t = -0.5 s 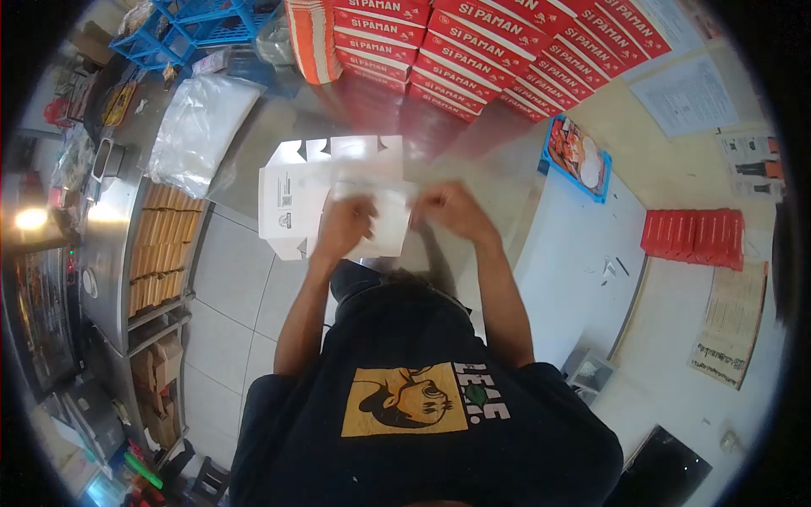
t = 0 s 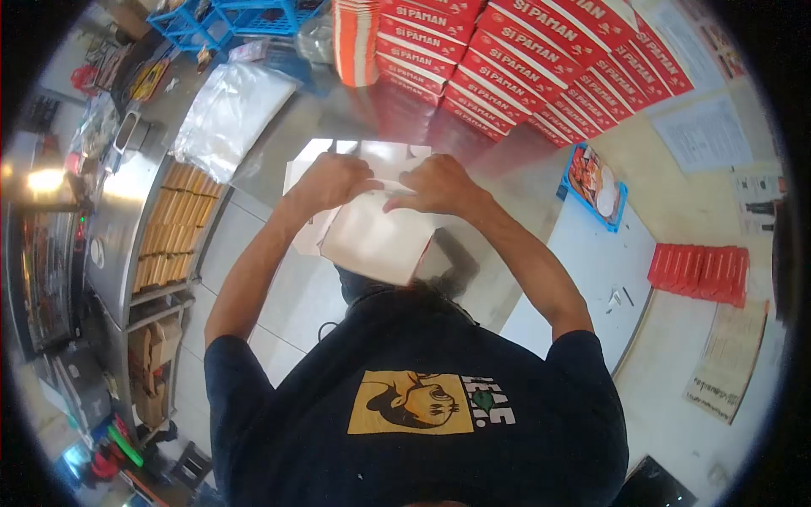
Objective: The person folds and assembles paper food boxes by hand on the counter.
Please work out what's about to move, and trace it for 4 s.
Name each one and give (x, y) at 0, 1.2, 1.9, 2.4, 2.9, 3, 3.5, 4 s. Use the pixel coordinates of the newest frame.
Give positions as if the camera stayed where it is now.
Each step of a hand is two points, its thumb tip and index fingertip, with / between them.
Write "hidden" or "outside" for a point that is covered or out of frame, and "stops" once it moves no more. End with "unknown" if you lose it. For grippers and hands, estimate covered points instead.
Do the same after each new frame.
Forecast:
white and red paper food box: (380, 228) (401, 194) (393, 194) (394, 198) (400, 182) (399, 176) (405, 197) (421, 217)
left hand: (373, 185)/(363, 180) (364, 191)/(354, 185) (353, 181)/(342, 171) (346, 179)/(341, 185) (354, 183)/(336, 163) (356, 181)/(335, 157) (402, 219)/(370, 142) (434, 227)/(426, 154)
right hand: (396, 206)/(414, 187) (429, 190)/(439, 180) (424, 191)/(431, 180) (424, 194)/(430, 185) (451, 181)/(442, 170) (458, 181)/(446, 166) (443, 195)/(453, 155) (434, 218)/(447, 165)

